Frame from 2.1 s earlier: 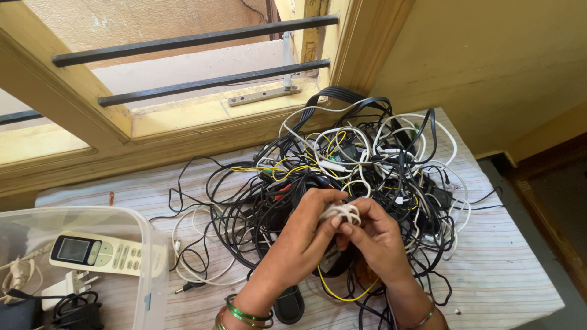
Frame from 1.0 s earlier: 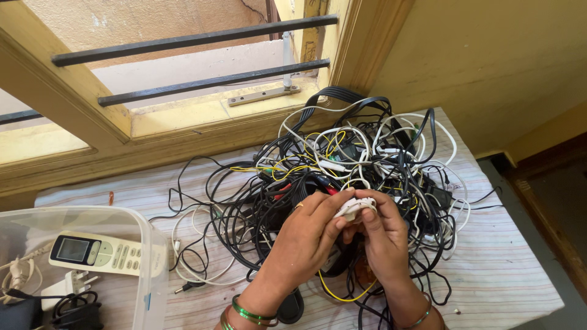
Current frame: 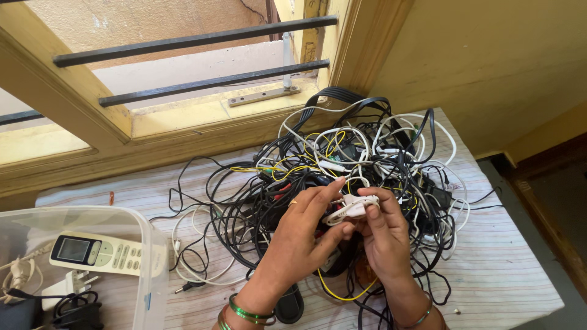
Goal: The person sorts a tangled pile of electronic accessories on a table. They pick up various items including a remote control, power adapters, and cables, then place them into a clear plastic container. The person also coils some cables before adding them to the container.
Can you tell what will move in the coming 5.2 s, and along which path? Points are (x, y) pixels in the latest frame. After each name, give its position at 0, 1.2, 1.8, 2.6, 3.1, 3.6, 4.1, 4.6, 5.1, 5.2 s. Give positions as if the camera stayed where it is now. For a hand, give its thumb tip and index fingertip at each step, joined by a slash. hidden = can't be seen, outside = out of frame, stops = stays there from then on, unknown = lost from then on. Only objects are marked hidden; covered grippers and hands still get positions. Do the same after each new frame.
small coiled white cable: (353, 208) (154, 284) (136, 293) (122, 300) stops
black two-pin power cord: (429, 128) (429, 128) (429, 128) (429, 128) (492, 155) (439, 176) (316, 223) (286, 197) (290, 205) (290, 206)
left hand: (350, 229)/(342, 177) (309, 204)/(310, 181) (308, 205)/(307, 184) (312, 201)/(311, 180) (313, 202)/(313, 181) (318, 200)/(315, 177) (299, 200)/(321, 211) (227, 176)/(255, 173) (258, 178)/(266, 173) (262, 179)/(268, 173)
right hand: (375, 207)/(363, 192) (164, 311)/(147, 284) (96, 328)/(93, 327) (445, 160)/(461, 146) (486, 175)/(485, 167) (435, 194)/(439, 185) (346, 228)/(357, 208) (398, 193)/(403, 182) (365, 192)/(369, 184) (364, 190)/(367, 182)

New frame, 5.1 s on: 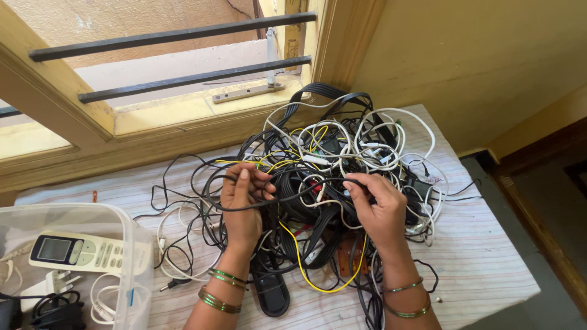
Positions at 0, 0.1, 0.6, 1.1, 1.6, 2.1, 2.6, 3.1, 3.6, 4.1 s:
left hand: (243, 172)/(250, 167) (247, 173)/(253, 167) (253, 174)/(266, 177) stops

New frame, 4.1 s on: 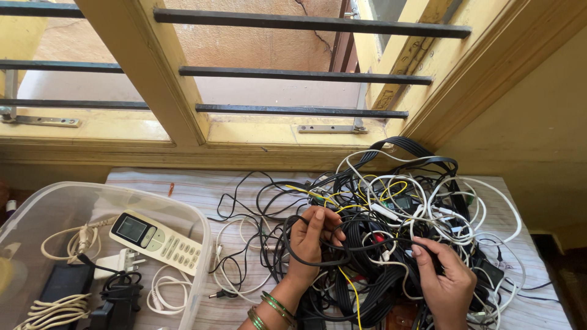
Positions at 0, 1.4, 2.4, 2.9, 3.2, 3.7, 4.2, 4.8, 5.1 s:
black two-pin power cord: (338, 251) (246, 268) (383, 275) (267, 226) (293, 244) (326, 322) (298, 282) (350, 271) outside
left hand: (318, 211)/(335, 220) (165, 260)/(203, 249) (393, 289)/(391, 278) (224, 228)/(225, 212) (281, 238)/(273, 201) (373, 311)/(373, 295) (333, 253)/(342, 228) (327, 302)/(357, 289) (165, 313)/(193, 299)
right hand: (417, 247)/(420, 238) (434, 256)/(444, 255) (384, 297)/(386, 276) (406, 319)/(404, 313) (391, 302)/(394, 297) (438, 283)/(441, 279) (389, 319)/(378, 278) (394, 275)/(439, 242) (460, 262)/(529, 252)

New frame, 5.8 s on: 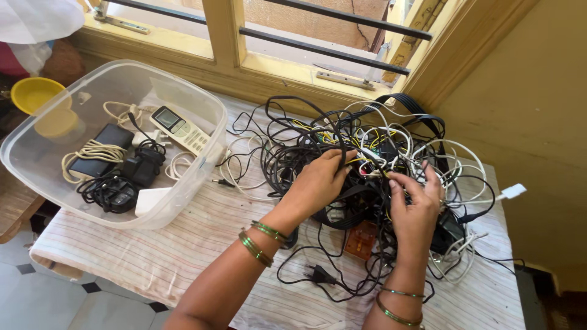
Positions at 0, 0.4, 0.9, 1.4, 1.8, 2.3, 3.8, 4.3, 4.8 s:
black two-pin power cord: (341, 147) (349, 152) (320, 136) (314, 131) (325, 133) (209, 120) (277, 101) (340, 182) (405, 266)
left hand: (347, 168)/(355, 150) (366, 165)/(365, 158) (335, 148)/(348, 131) (338, 155)/(346, 152) (319, 143)/(329, 128) (208, 88)/(231, 75) (211, 117)/(230, 133) (273, 202)/(268, 172) (325, 271)/(347, 262)
right hand: (391, 183)/(394, 173) (382, 185)/(381, 177) (380, 180)/(380, 173) (424, 180)/(436, 167) (413, 182)/(430, 176) (410, 181)/(415, 180) (579, 203)/(560, 198) unknown

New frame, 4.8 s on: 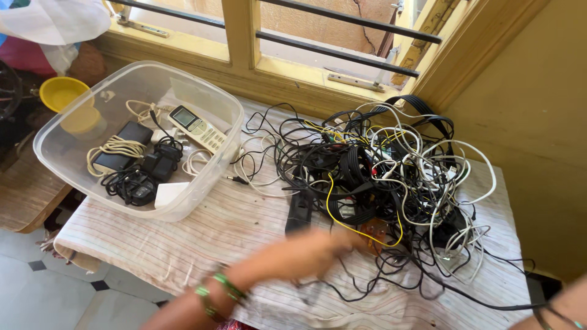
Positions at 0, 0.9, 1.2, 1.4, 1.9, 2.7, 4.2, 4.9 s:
black two-pin power cord: (413, 261) (352, 178) (304, 180) (303, 178) (324, 185) (311, 196) (325, 207) (305, 192)
left hand: (334, 265)/(356, 257) (334, 183)/(331, 196) (291, 150)/(312, 147) (293, 152)/(308, 141) (306, 184)/(322, 203) (300, 178)/(324, 206) (310, 189)/(319, 221) (303, 173)/(319, 198)
right hand: outside/(565, 139) (374, 178)/(374, 176) (320, 202)/(325, 196) (309, 220)/(314, 208) (355, 182)/(354, 176) (361, 163)/(364, 164) (361, 187)/(355, 185) (367, 160)/(369, 159)

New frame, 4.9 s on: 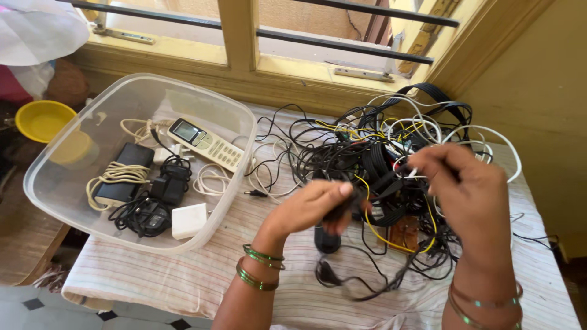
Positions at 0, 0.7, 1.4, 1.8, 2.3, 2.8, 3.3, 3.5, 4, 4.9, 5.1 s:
black two-pin power cord: (347, 204) (342, 198) (329, 168) (354, 203) (356, 195) (357, 194) (363, 176) (355, 177) (367, 188) (372, 182) (374, 182)
left hand: (345, 185)/(360, 208) (341, 181)/(344, 198) (336, 167)/(347, 165) (347, 197)/(346, 231) (366, 213)/(357, 218) (365, 206)/(356, 200) (361, 179)/(362, 166) (346, 170)/(353, 159) (365, 196)/(368, 185) (377, 201)/(368, 149) (378, 202)/(372, 154)
right hand: (417, 164)/(416, 163) (371, 209)/(366, 215) (337, 235)/(343, 222) (346, 213)/(364, 182) (353, 198)/(366, 177) (358, 194)/(369, 180) (370, 191)/(387, 158) (366, 191)/(376, 158) (385, 181)/(382, 161) (386, 188)/(396, 160) (385, 190)/(395, 162)

